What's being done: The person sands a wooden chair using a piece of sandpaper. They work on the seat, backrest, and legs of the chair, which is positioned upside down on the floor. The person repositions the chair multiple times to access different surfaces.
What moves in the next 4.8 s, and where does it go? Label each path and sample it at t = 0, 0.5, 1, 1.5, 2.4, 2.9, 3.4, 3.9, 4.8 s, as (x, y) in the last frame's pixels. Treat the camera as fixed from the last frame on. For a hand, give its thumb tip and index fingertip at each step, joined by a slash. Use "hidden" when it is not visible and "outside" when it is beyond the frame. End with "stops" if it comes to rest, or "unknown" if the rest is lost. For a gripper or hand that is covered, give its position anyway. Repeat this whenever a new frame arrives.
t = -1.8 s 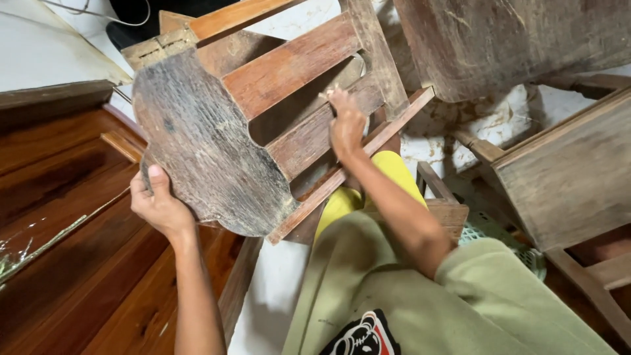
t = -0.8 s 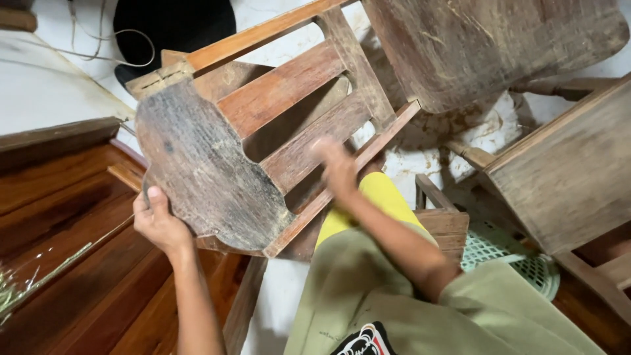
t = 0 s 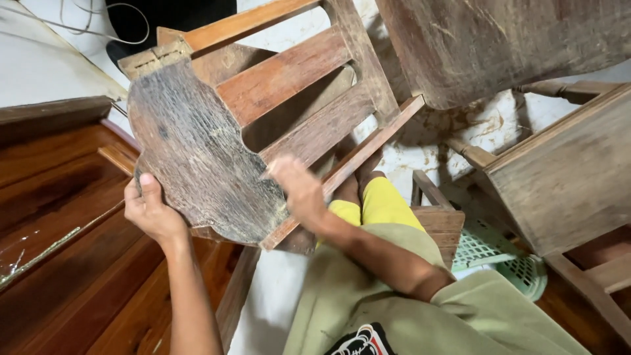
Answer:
wooden chair with scalloped slatted backrest: (333, 87) (336, 90) (337, 92) (327, 97) (318, 100) (312, 98) (312, 104) (338, 33) (406, 158)
small piece of sandpaper: (271, 172) (300, 154) (339, 129) (358, 112) (272, 180) (245, 212) (230, 172) (227, 169) hidden
left hand: (147, 176)/(148, 176) (149, 181)/(150, 180) (146, 182)/(148, 182) (137, 180)/(142, 180) (125, 183)/(129, 182) (168, 208)/(141, 218) (168, 215)/(146, 225) (136, 189)/(118, 194) (172, 281)/(150, 282)
right hand: (285, 177)/(268, 169) (320, 167)/(302, 156) (347, 144)/(341, 131) (366, 127)/(356, 114) (281, 192)/(266, 185) (264, 225)/(245, 213) (250, 184)/(227, 176) (251, 179)/(222, 174) (525, 222)/(527, 208)

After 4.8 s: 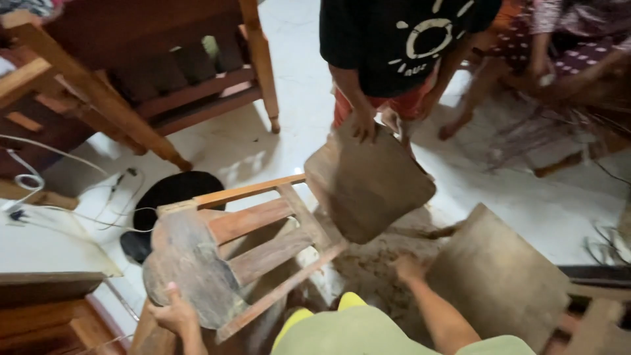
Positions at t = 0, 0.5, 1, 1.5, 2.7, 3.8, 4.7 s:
wooden chair with scalloped slatted backrest: (301, 217) (315, 223) (302, 224) (273, 240) (229, 230) (249, 212) (249, 213)
small piece of sandpaper: hidden hidden (347, 288) (312, 297) (185, 295) (197, 258) (198, 257)
left hand: (169, 286)/(151, 296) (181, 285)/(162, 303) (167, 293)/(147, 308) (149, 304)/(135, 310) (150, 300)/(140, 302) (164, 287)/(146, 291) (165, 285)/(143, 290)
right hand: (388, 261)/(392, 257) (406, 334)/(417, 341) (349, 289)/(355, 296) (314, 301)/(313, 301) (192, 303)/(184, 295) (211, 262)/(194, 257) (214, 261)/(197, 256)

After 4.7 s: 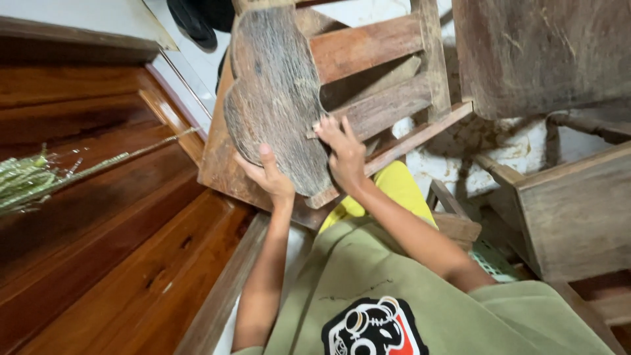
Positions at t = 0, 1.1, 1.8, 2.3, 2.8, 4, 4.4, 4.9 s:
wooden chair with scalloped slatted backrest: (409, 69) (410, 60) (415, 58) (413, 59) (406, 51) stops
small piece of sandpaper: (314, 130) (307, 93) (313, 109) (302, 82) (297, 55) (300, 69) (296, 41) (274, 26)
left hand: (264, 155)/(233, 150) (262, 154)/(234, 150) (265, 157)/(239, 152) (265, 156)/(237, 151) (256, 140)/(230, 148) (260, 151)/(234, 147) (259, 153)/(234, 148) (254, 144)/(231, 152)
right hand: (336, 142)/(315, 130) (322, 113)/(303, 93) (333, 122)/(314, 107) (322, 107)/(301, 84) (316, 75)/(296, 51) (322, 80)/(302, 66) (315, 64)/(292, 39) (308, 51)/(282, 13)

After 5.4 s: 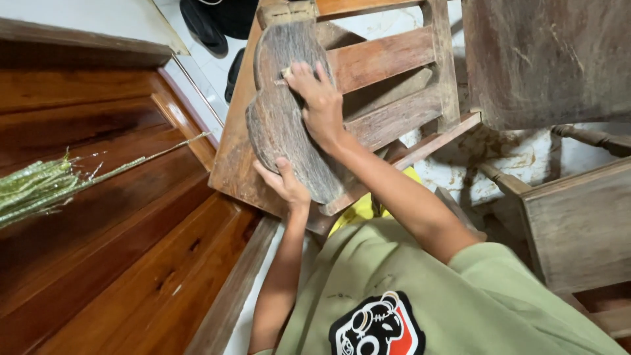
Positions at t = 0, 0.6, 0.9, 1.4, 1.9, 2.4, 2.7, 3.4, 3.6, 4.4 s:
wooden chair with scalloped slatted backrest: (422, 79) (422, 80) (417, 77) (417, 86) (410, 97) (407, 101) (410, 102) (414, 96) (408, 99) (407, 97)
small piece of sandpaper: (285, 76) (300, 98) (299, 71) (309, 141) (305, 212) (278, 195) (290, 209) (300, 214) (279, 182) (272, 190)
left hand: (281, 168)/(260, 161) (283, 169)/(263, 161) (276, 161)/(254, 164) (281, 172)/(261, 161) (258, 168)/(260, 149) stops
right hand: (308, 105)/(289, 89) (319, 110)/(300, 99) (317, 88)/(297, 66) (325, 147)/(307, 140) (319, 222)/(306, 212) (285, 205)/(280, 194) (306, 216)/(288, 206) (294, 210)/(288, 195) (283, 192)/(275, 180) (289, 201)/(272, 190)

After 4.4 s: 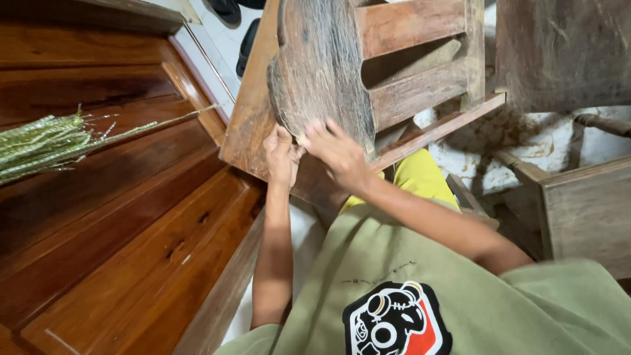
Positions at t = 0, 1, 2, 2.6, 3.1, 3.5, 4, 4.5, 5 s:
wooden chair with scalloped slatted backrest: (451, 51) (455, 56) (465, 53) (455, 55) (460, 55) (464, 50) (463, 58) (476, 51) (475, 50)
small piece of sandpaper: (302, 142) (280, 104) (357, 172) (358, 108) (372, 109) (373, 130) (369, 128) (354, 50) (332, 58)
left hand: (282, 128)/(292, 120) (280, 126)/(294, 121) (304, 128)/(291, 123) stops
right hand: (319, 155)/(301, 143) (296, 115)/(283, 100) (369, 178)/(354, 170) (374, 120)/(357, 111) (383, 122)/(367, 108) (385, 140)/(370, 132) (385, 148)/(368, 126) (367, 50)/(350, 42) (342, 70)/(330, 57)

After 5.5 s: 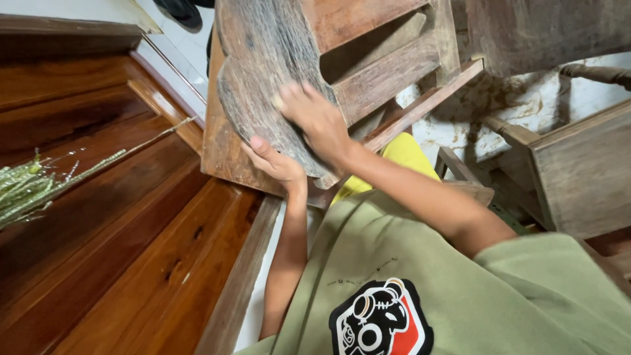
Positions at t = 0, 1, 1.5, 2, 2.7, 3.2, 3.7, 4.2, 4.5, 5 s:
wooden chair with scalloped slatted backrest: (419, 41) (432, 27) (478, 36) (512, 126) outside outside outside outside outside hidden
small piece of sandpaper: (279, 102) (255, 27) outside (539, 242) (611, 206) outside outside outside outside outside
left hand: (257, 147)/(242, 138) (254, 138)/(239, 134) (279, 142)/(212, 154) (400, 216)/(403, 213) (439, 251)/(399, 238) outside unknown
right hand: (294, 113)/(275, 102) (276, 31)/(256, 20) (353, 1)/outside (541, 249)/(541, 246) (613, 217)/(609, 204) outside outside outside outside outside

